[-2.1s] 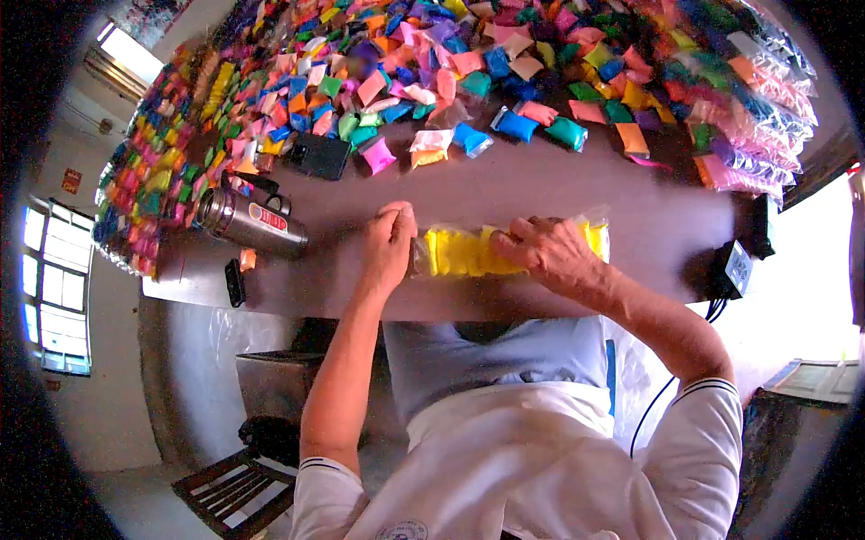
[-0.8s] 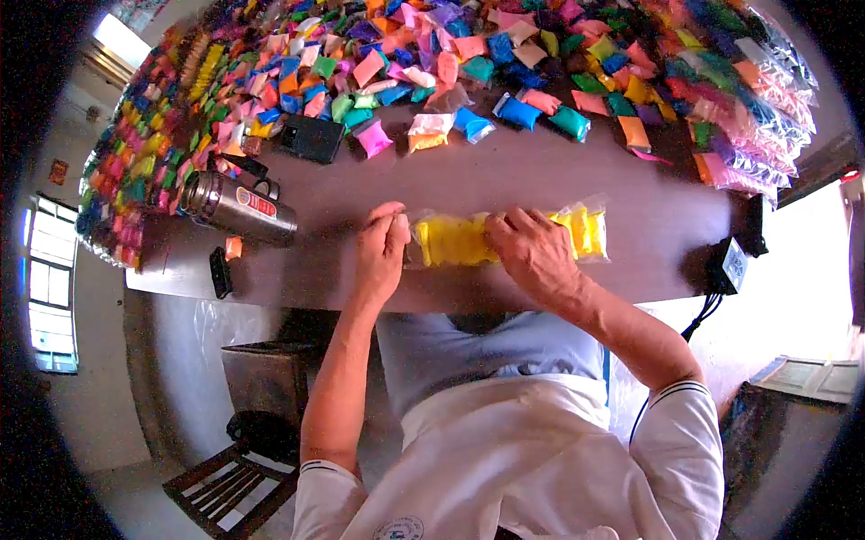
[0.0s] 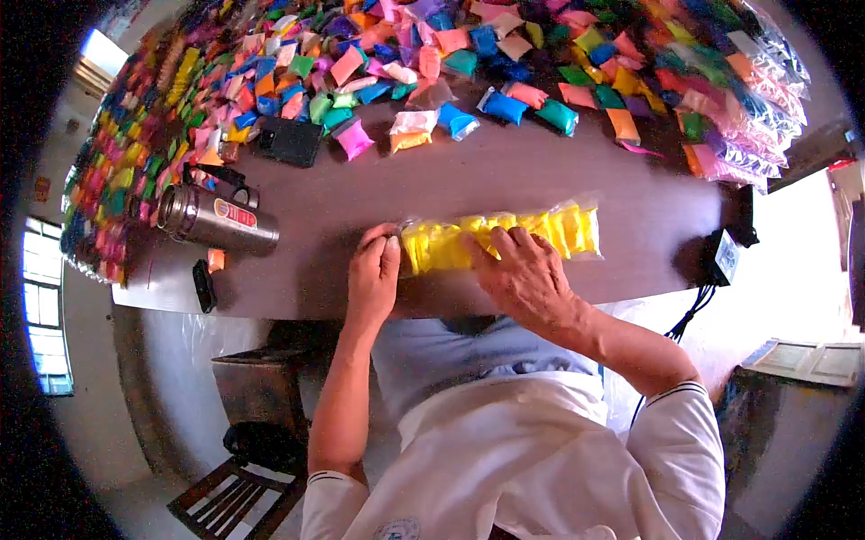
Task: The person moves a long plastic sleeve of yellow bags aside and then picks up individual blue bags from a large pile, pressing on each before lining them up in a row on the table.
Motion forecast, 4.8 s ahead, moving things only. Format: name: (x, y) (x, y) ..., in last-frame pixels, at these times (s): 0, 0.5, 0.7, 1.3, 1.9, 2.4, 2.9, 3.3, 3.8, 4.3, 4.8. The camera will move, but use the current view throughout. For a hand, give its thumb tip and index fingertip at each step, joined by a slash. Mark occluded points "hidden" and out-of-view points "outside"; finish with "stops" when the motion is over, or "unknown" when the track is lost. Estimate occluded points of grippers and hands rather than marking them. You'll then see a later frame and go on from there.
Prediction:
long plastic sleeve of yellow bags: (499, 238) (495, 235) (496, 237) (494, 240) (501, 242) (504, 241) (502, 237) (501, 236) (529, 191) outside outside
left hand: (393, 241)/(394, 236) (388, 244)/(390, 236) (389, 244)/(390, 234) (387, 244)/(390, 235) (394, 246)/(397, 239) (394, 248)/(395, 240) (391, 247)/(392, 236) (387, 246)/(392, 240) (396, 246)/(402, 244) (406, 248)/(401, 247) (422, 243)/(412, 239)
right hand: (490, 268)/(474, 237) (494, 282)/(502, 266) (588, 204)/(601, 213) (596, 216)/(600, 223) (600, 226)/(611, 201) (514, 269)/(505, 233) (513, 273)/(497, 247) (509, 276)/(493, 245) (554, 202)/(553, 196) unknown

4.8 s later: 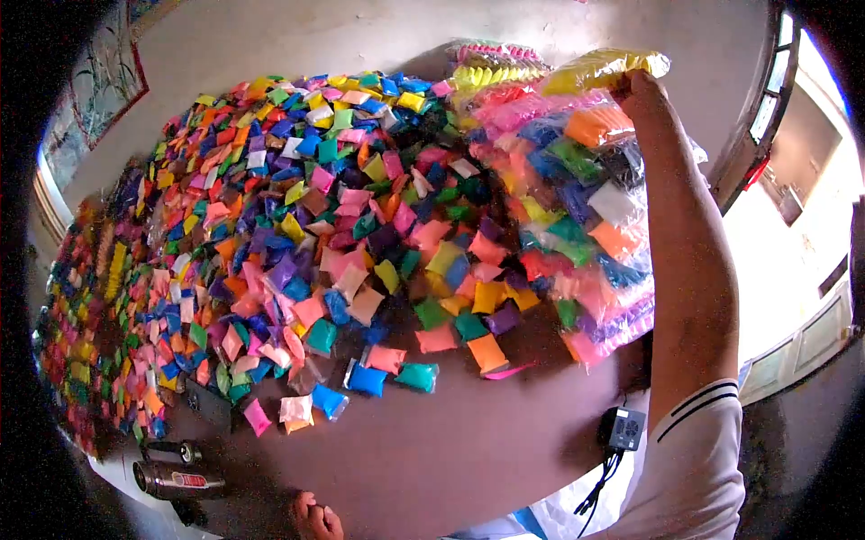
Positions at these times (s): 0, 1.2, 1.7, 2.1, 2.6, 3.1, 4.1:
long plastic sleeve of yellow bags: (604, 70) (574, 102) (587, 97) stops
left hand: (328, 507)/(320, 504) (328, 504)/(325, 509) (329, 512)/(324, 513) (335, 518)/(328, 522) (389, 511)/(382, 513) (428, 491)/(416, 493) outside
right hand: (615, 72)/(613, 67) (593, 88)/(596, 90) (486, 296)/(478, 279) (387, 452)/(397, 447) (389, 448)/(395, 444) (396, 432)/(404, 428) (389, 437)/(393, 426)

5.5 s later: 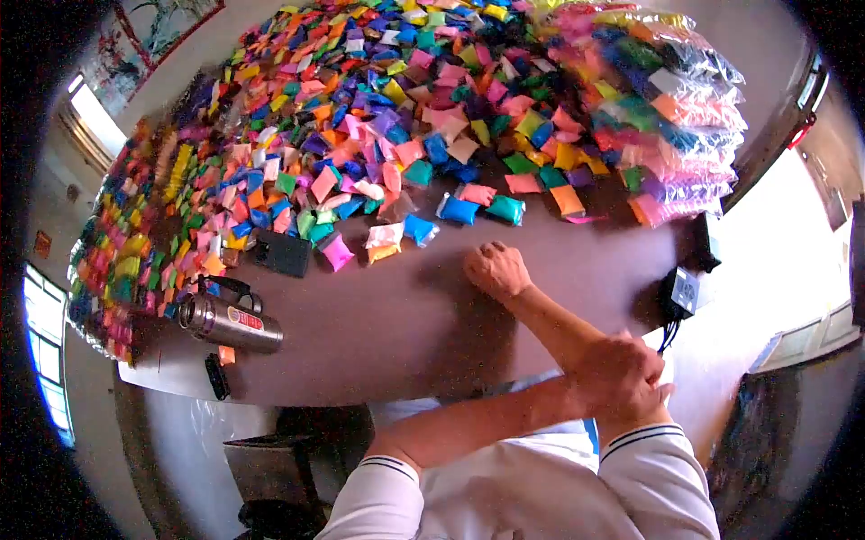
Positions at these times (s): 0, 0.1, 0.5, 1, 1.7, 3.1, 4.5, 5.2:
small blue bag: (419, 229) (419, 229) (419, 229) (419, 229) (406, 224) (428, 282) (433, 278) (435, 278)
left hand: (661, 388)/(648, 379) (651, 390)/(639, 383) (458, 317)/(450, 323) (436, 297)/(430, 307) (435, 295)/(430, 304) (411, 283)/(419, 293) (410, 284)/(422, 304) (421, 286)/(427, 294)
right hand: (472, 265)/(475, 260) (472, 264)/(475, 260) (473, 263)/(478, 256) (445, 245)/(449, 221) (419, 232)/(418, 214) (422, 276)/(420, 274) (435, 274)/(428, 267) (423, 275)/(426, 278)

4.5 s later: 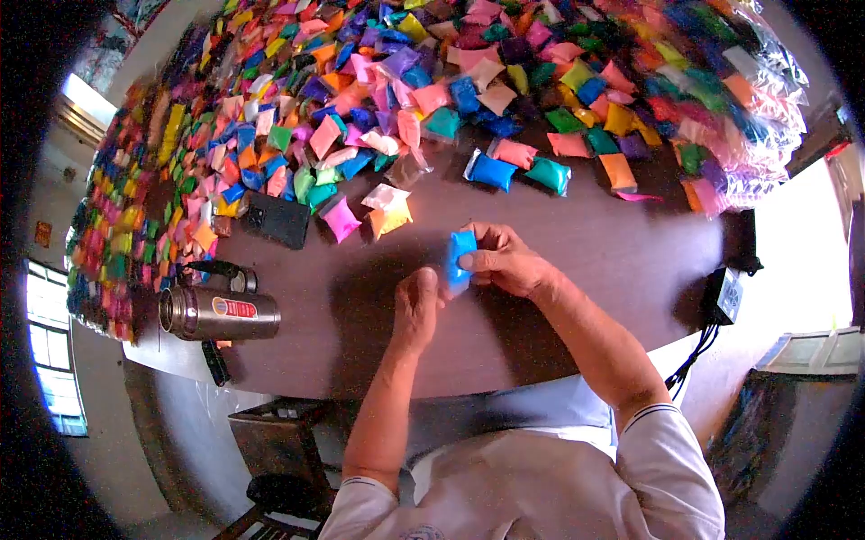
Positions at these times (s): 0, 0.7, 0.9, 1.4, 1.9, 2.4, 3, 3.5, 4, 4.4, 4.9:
small blue bag: (459, 259) (462, 258) (460, 258) (459, 256) (460, 256) (449, 252) (454, 278) (466, 307) (481, 320) stops
thin pink plastic tool: (638, 197) (638, 197) (638, 197) (638, 197) (638, 197) (638, 197) (638, 197) (611, 225) (573, 264) (478, 322) (478, 302)
left hand: (431, 269)/(444, 290) (445, 273)/(452, 279) (441, 272)/(450, 282) (438, 271)/(448, 277) (441, 270)/(450, 288) (433, 269)/(445, 288) (438, 291)/(449, 314) (453, 328)/(458, 341) (478, 341)/(462, 350) (475, 338)/(464, 346) (476, 335)/(467, 339)
right hand: (466, 263)/(455, 250) (450, 262)/(452, 264) (453, 258)/(453, 266) (452, 265)/(462, 279) (458, 245)/(458, 276) (452, 256)/(457, 279) (647, 195)/(652, 186) (626, 230)/(629, 228) (585, 273)/(587, 263) (493, 325)/(500, 318) (491, 299)/(504, 293)

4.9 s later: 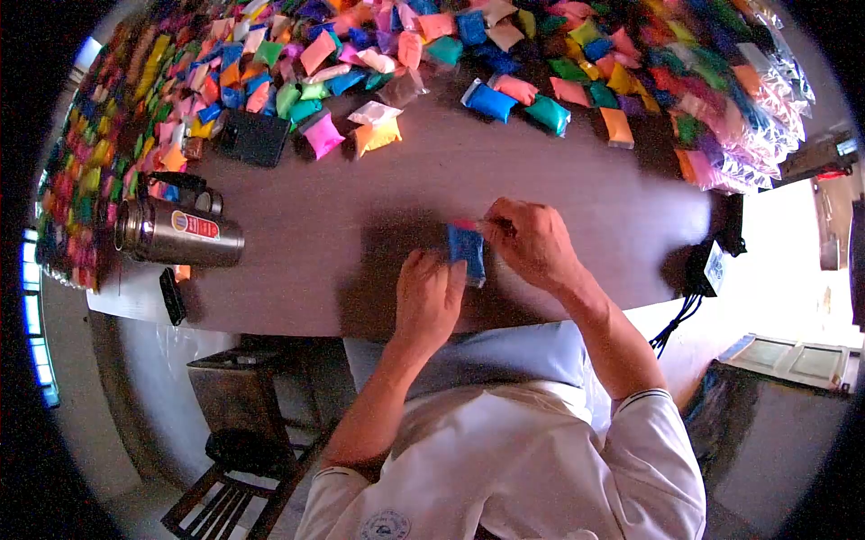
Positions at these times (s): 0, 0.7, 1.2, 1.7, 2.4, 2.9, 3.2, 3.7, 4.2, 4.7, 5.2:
small blue bag: (466, 252) (467, 251) (469, 271) (491, 249) (474, 252) (470, 252) (471, 250) (476, 248) (464, 252) (443, 249) (449, 239)
thin pink plastic tool: (470, 225) (480, 240) (459, 226) (540, 222) (499, 244) (504, 216) (473, 243) (480, 242) (487, 240) (477, 224) (474, 214)
left hand: (463, 263)/(451, 269) (461, 263)/(451, 270) (467, 274)/(455, 277) (466, 276)/(458, 277) (467, 267)/(454, 265) (467, 262)/(454, 268) (468, 262)/(457, 256) (472, 261)/(461, 267) (449, 261)/(449, 275) (426, 254)/(438, 280) (436, 263)/(444, 274)
right hand: (485, 223)/(498, 220) (492, 235)/(503, 233) (459, 238)/(473, 227) (524, 242)/(522, 237) (509, 257)/(521, 257) (513, 222)/(528, 227) (482, 241)/(501, 243) (486, 258)/(505, 261) (504, 247)/(512, 254) (474, 238)/(472, 249) (460, 244)/(453, 246)

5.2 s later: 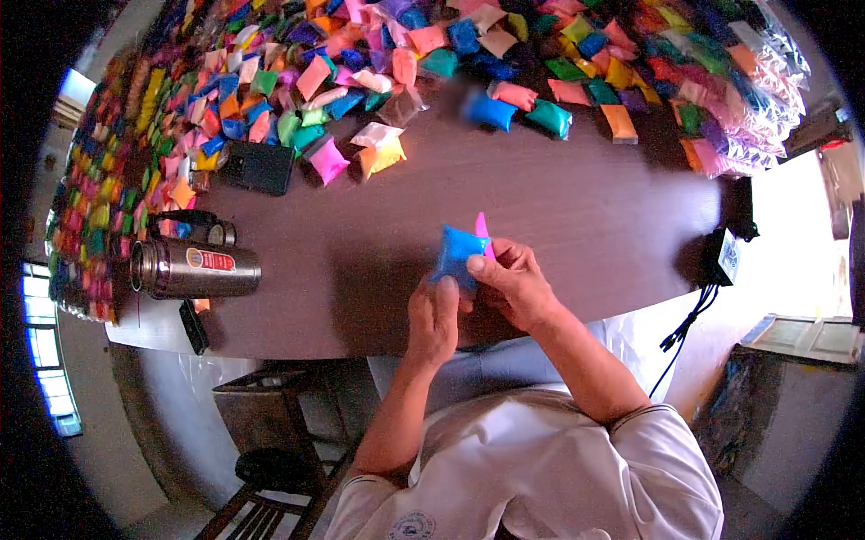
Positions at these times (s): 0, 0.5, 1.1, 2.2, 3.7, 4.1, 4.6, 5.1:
small blue bag: (461, 258) (456, 252) (340, 214) (341, 223) stops
small blue bag: (491, 111) (491, 111) (491, 111) (483, 129) (471, 275) (469, 285) (482, 284) (470, 274)
thin pink plastic tool: (482, 232) (464, 219) hidden (520, 132) (512, 236) (500, 265) (487, 242) (483, 246)
left hand: (450, 281)/(460, 290) (451, 280)/(462, 296) (455, 285)/(460, 300) (451, 281)/(462, 303) (451, 284)/(466, 287) (439, 281)/(460, 303) (468, 298)/(479, 291) (461, 289)/(468, 283)
right hand: (472, 262)/(466, 264) (460, 250)/(456, 264) (346, 218)/(363, 200) (499, 135)/(496, 144) (505, 265)/(491, 243) (489, 295)/(474, 254) (476, 284)/(485, 271) (480, 280)/(476, 279)

